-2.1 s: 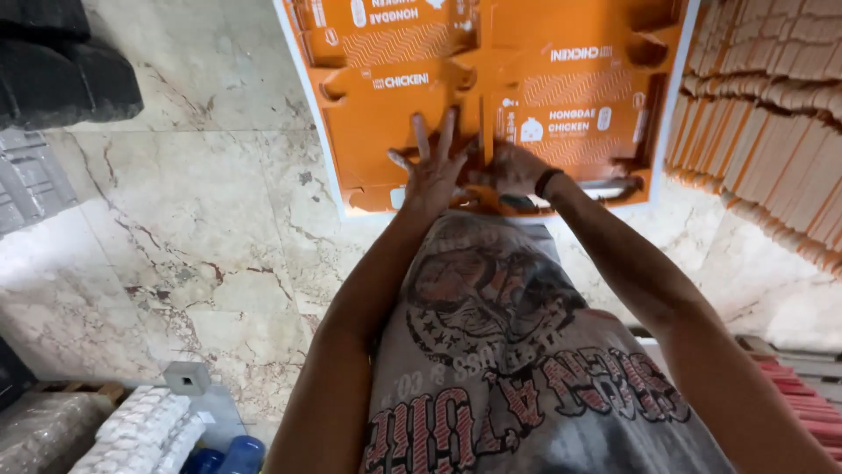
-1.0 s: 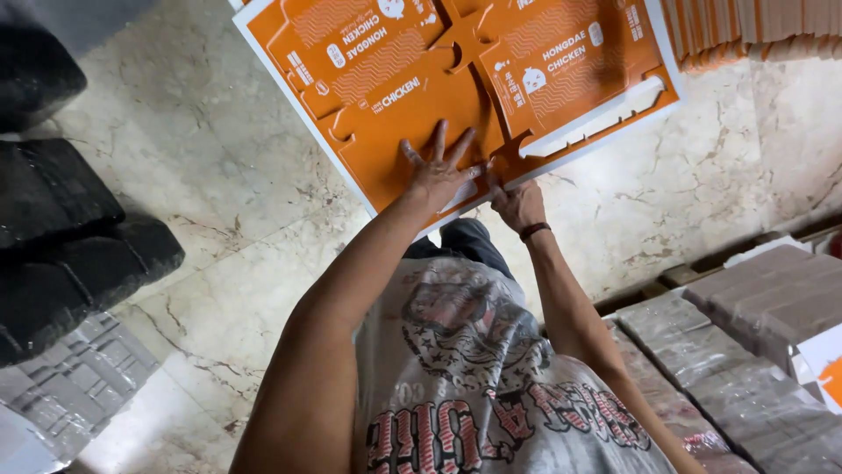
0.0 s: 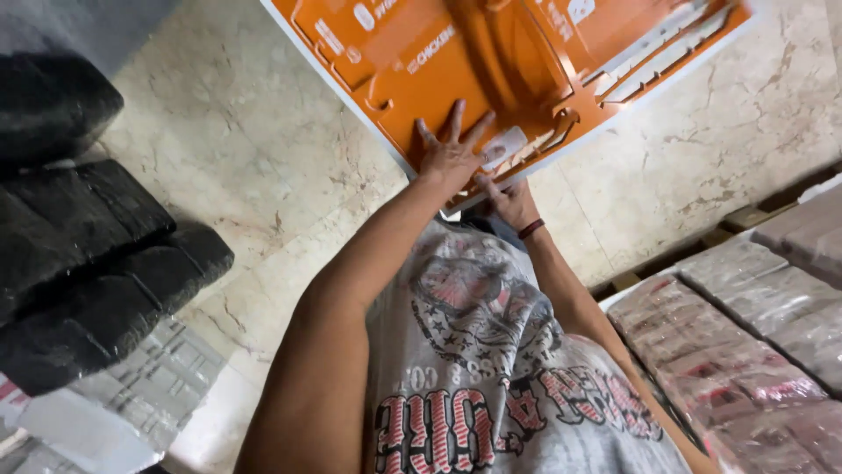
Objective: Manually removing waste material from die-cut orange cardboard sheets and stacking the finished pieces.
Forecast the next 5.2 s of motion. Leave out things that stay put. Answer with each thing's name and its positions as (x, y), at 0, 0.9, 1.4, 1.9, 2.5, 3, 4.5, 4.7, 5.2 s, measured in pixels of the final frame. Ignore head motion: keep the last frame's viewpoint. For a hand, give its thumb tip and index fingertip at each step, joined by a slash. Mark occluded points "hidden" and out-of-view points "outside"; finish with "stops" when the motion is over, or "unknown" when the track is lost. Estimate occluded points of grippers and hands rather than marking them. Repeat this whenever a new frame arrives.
orange cardboard waste frames with white border: (491, 20) outside outside outside outside outside outside outside outside
left hand: (480, 163)/(500, 157) (460, 193)/(489, 134) (424, 144)/(380, 114) (395, 128)/(356, 99) (398, 120)/(354, 77) (397, 125)/(356, 84) (387, 87)/(356, 49) (348, 51)/outside outside
right hand: (478, 183)/(477, 185) (461, 187)/(461, 209) (733, 8)/(753, 31) outside outside outside outside outside outside

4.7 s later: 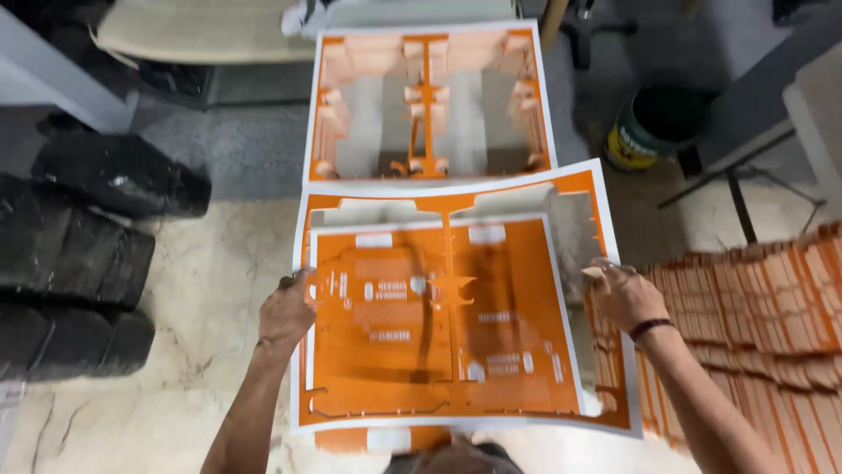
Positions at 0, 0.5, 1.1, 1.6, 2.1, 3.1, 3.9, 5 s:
orange cardboard waste frames with white border: (451, 290) (435, 113) (446, 136) (449, 122) (448, 136) stops
left hand: (307, 308)/(310, 271) (298, 106)/(300, 76) (323, 103)/(329, 86) (314, 82)/(316, 56) (325, 105)/(324, 82) (321, 297)/(285, 279) (346, 392)/(312, 375) (284, 401)/(255, 367)
right hand: (598, 285)/(591, 260) (566, 97)/(562, 64) (530, 103)/(527, 78) (541, 79)/(542, 49) (527, 97)/(526, 72) (478, 310)/(493, 281) (405, 384)/(435, 359) (404, 399)/(410, 390)

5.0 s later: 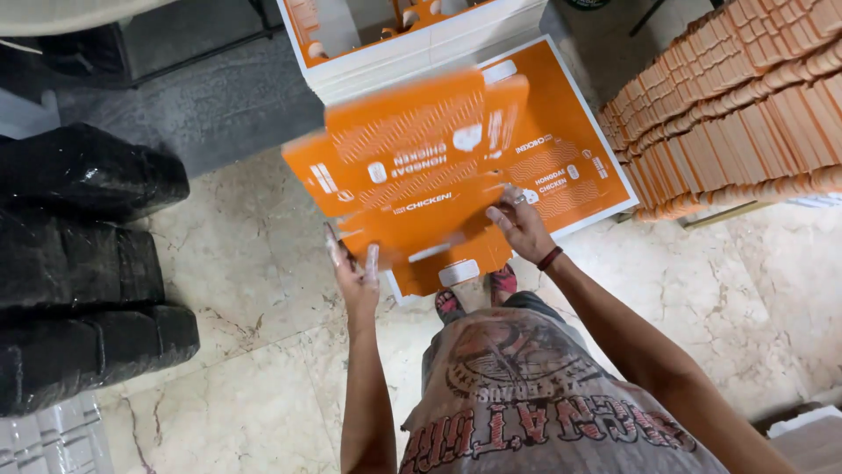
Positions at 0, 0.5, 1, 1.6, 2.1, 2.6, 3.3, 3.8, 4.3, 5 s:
bunch of orange die-cut box blanks: (421, 191) (433, 221) (436, 228) (501, 216) (486, 207) (480, 192) outside outside outside hidden
bunch of full orange printed sheets: (526, 151) (526, 151) (526, 151) (526, 151) (526, 151) (526, 151) (526, 151) (526, 151) (526, 151) (459, 165)
left hand: (383, 246)/(344, 229) (398, 239)/(371, 227) (420, 146)/(401, 117) (421, 144)/(382, 111) (406, 187)/(403, 177) (416, 206)/(387, 189) outside outside outside (387, 255)/(369, 255)
right hand: (489, 211)/(491, 203) (493, 200)/(504, 186) (493, 269)/(489, 280) (588, 218)/(585, 224) (601, 203)/(609, 177) (611, 194)/(629, 168) outside outside outside (617, 178)/(624, 179)

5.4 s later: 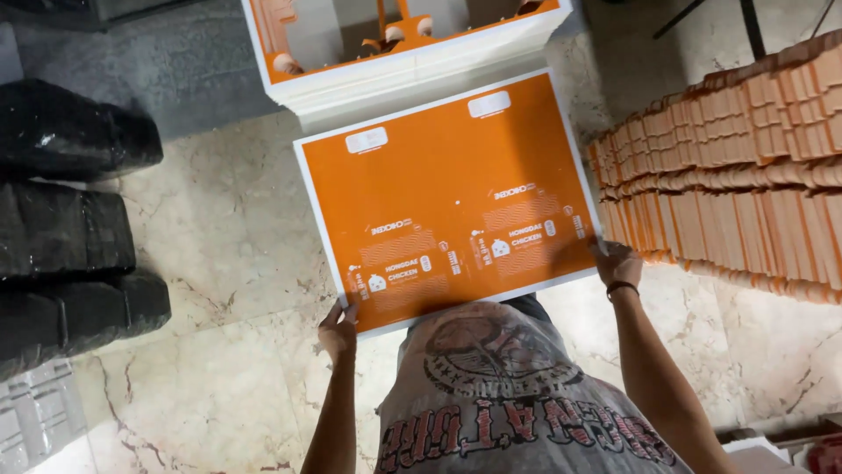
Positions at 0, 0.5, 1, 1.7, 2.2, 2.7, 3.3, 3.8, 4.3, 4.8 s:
bunch of full orange printed sheets: (454, 201) (452, 207) (454, 207) (449, 201) (444, 201) (453, 195) (448, 224) (443, 229) stops
left hand: (358, 303)/(343, 298) (358, 304)/(341, 300) (358, 310)/(350, 305) (362, 311)/(348, 304) (361, 310)/(340, 305) (359, 309)/(343, 303) (340, 324)/(322, 310) (367, 341)/(328, 327) (565, 306)/(575, 255) (562, 304)/(574, 248)
right hand: (588, 245)/(598, 243) (590, 245)/(603, 241) (585, 246)/(606, 253) (587, 248)/(612, 250) (620, 235)/(601, 238) (607, 246)/(608, 256) (585, 306)/(582, 306) (565, 311)/(560, 310) (550, 311)/(545, 331) (557, 309)/(557, 333)

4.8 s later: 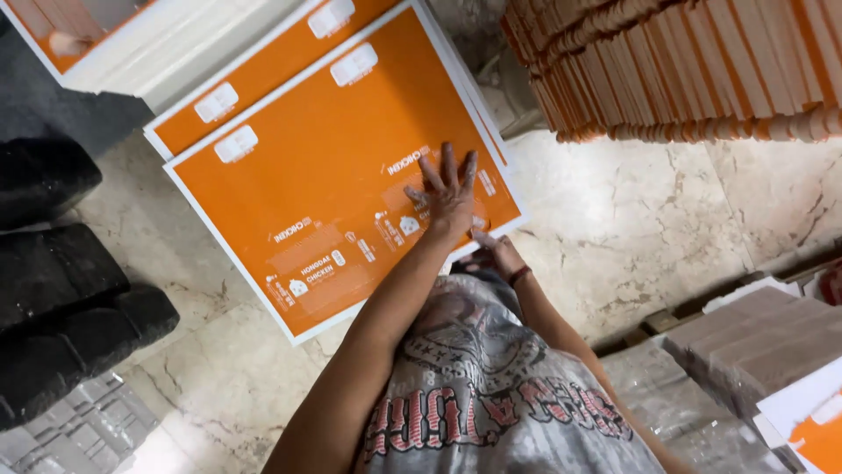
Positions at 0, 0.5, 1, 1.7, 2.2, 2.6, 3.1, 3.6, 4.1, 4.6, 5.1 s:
bunch of full orange printed sheets: (349, 171) (341, 176) (341, 176) (334, 183) (334, 185) (340, 184) (339, 178) (340, 186) (328, 147) (340, 182) (348, 174)
left hand: (473, 222)/(471, 157) (459, 203)/(466, 150) (476, 179)/(466, 113) (460, 132)/(412, 92) (448, 144)/(411, 91) (438, 157)/(418, 94) (433, 154)/(418, 90) (447, 141)/(415, 87) (445, 125)/(413, 71) (400, 176)/(394, 138) (365, 245)/(348, 201)
right hand: (466, 230)/(477, 252) (505, 208)/(503, 215) (492, 200)/(498, 214) (480, 126)/(476, 163) (475, 122)/(474, 159) (486, 123)/(488, 159) (484, 120)/(485, 157) (480, 124)/(481, 150) (459, 104)/(463, 147) (516, 171)/(523, 180) (529, 178)/(533, 183)

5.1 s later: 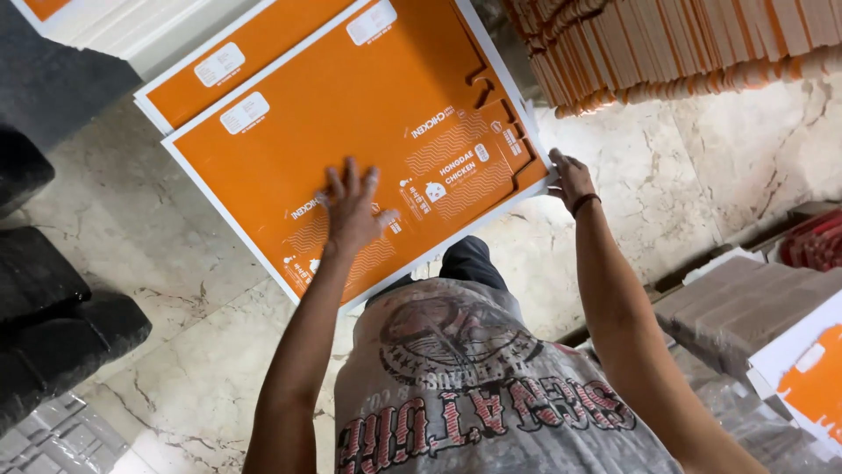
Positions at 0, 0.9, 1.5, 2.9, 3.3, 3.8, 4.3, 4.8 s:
bunch of full orange printed sheets: (362, 147) (364, 137) (352, 126) (361, 147) (363, 149) (365, 140) (381, 167) (359, 165)
left hand: (394, 214)/(375, 168) (428, 195)/(417, 144) (450, 183)/(436, 112) (389, 233)/(364, 174) (388, 231)/(372, 163) (373, 214)/(337, 160) (336, 277)/(327, 219) (325, 263)/(305, 219)
right hand: (551, 144)/(551, 152) (451, 212)/(444, 208) (430, 204)/(431, 246) (416, 236)/(413, 239) (387, 236)/(392, 250) (399, 241)/(406, 245) (348, 294)/(346, 294) (330, 296)/(343, 294)

